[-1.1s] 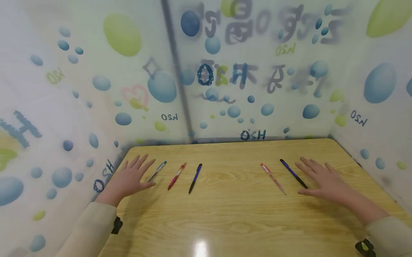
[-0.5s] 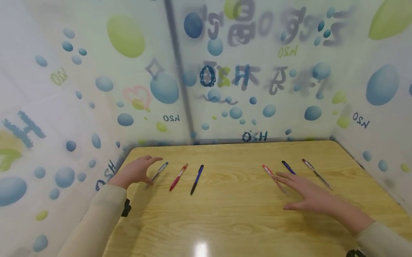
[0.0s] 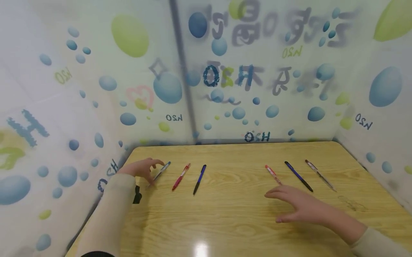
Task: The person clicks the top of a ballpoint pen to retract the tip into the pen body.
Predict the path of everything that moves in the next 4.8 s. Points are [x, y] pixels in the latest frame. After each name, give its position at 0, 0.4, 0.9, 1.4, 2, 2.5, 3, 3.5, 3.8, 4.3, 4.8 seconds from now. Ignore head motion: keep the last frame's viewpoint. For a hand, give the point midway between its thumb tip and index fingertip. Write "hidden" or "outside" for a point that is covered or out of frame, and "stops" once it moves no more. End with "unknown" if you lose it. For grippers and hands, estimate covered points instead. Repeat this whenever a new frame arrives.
clear pen with light blue top: [160, 173] [161, 172] [161, 171] [162, 173] [176, 164] [190, 162] [212, 163] [229, 166] [235, 165] [241, 165] [243, 165]
left hand: [157, 175] [157, 177] [157, 178] [157, 179] [171, 172] [188, 168] [211, 168] [227, 171] [231, 171] [237, 175] [240, 175]
right hand: [267, 207] [262, 216] [260, 217] [255, 211] [248, 201] [245, 191] [239, 179] [241, 163] [244, 154] [242, 149] [242, 149]

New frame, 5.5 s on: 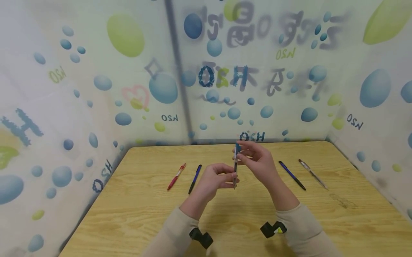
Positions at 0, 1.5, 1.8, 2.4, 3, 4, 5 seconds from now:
clear pen with light blue top: [236, 166] [228, 166] [218, 167] [193, 170] [178, 171] [161, 170] [158, 173]
left hand: [233, 172] [221, 174] [212, 170] [192, 175] [174, 180] [157, 177] [154, 180]
right hand: [234, 149] [236, 150] [238, 158] [240, 183] [251, 190] [265, 201] [265, 202]

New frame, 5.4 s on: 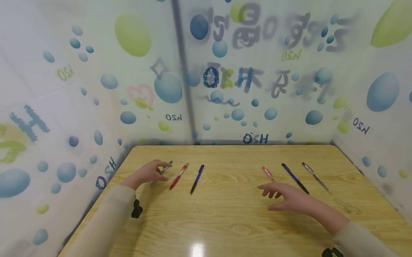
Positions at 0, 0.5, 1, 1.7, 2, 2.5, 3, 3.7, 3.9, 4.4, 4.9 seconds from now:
red ballpoint pen: [179, 176] [179, 176] [179, 176] [181, 178] [183, 178] [197, 175] [211, 172] [229, 169] [230, 168] [233, 167] [235, 167]
left hand: [166, 172] [177, 177] [179, 182] [179, 183] [179, 183] [193, 179] [207, 178] [222, 180] [225, 180] [227, 177] [231, 175]
right hand: [259, 197] [249, 199] [245, 199] [234, 197] [231, 192] [227, 185] [227, 172] [237, 156] [237, 155] [235, 153] [233, 154]

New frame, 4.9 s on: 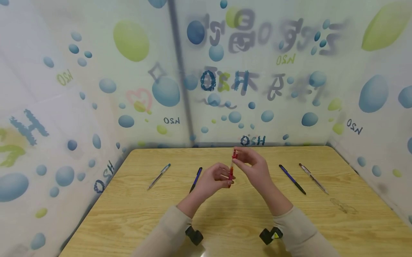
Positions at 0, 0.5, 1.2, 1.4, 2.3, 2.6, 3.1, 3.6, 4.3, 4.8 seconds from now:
red ballpoint pen: [232, 168] [232, 169] [233, 170] [233, 171] [233, 171] [233, 172] [232, 173] [231, 173] [213, 171] [197, 173]
left hand: [228, 177] [230, 178] [230, 177] [230, 178] [230, 177] [230, 178] [229, 178] [227, 180] [209, 176] [194, 173]
right hand: [230, 155] [230, 155] [230, 156] [231, 156] [232, 157] [231, 157] [230, 157] [231, 157] [238, 168] [244, 178]

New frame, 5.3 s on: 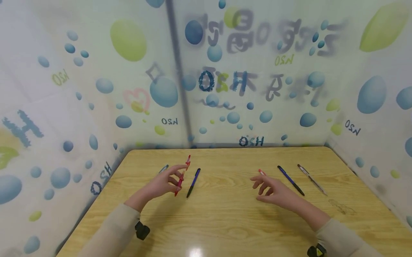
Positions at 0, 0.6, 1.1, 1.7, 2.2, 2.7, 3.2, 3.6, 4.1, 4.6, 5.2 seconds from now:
red ballpoint pen: [183, 176] [176, 178] [172, 178] [173, 177] [170, 177] [176, 176] stops
left hand: [180, 178] [174, 178] [171, 179] [171, 183] [171, 184] [171, 184] [180, 180] [189, 184] [194, 188] [193, 188] [196, 190]
right hand: [250, 189] [258, 199] [261, 201] [261, 202] [261, 202] [256, 194] [245, 185] [238, 185] [233, 188] [231, 187] [229, 184]

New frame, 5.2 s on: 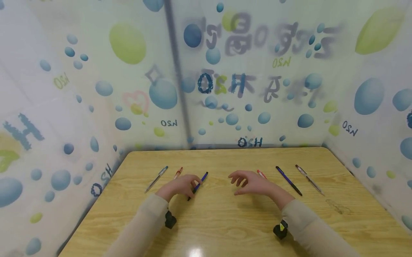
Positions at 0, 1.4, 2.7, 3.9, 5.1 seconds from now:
blue and black ballpoint pen: [198, 186] [227, 168] [236, 166] stops
left hand: [195, 191] [224, 175] [234, 175] stops
right hand: [228, 185] [235, 161] [237, 153] [234, 153] [233, 153]

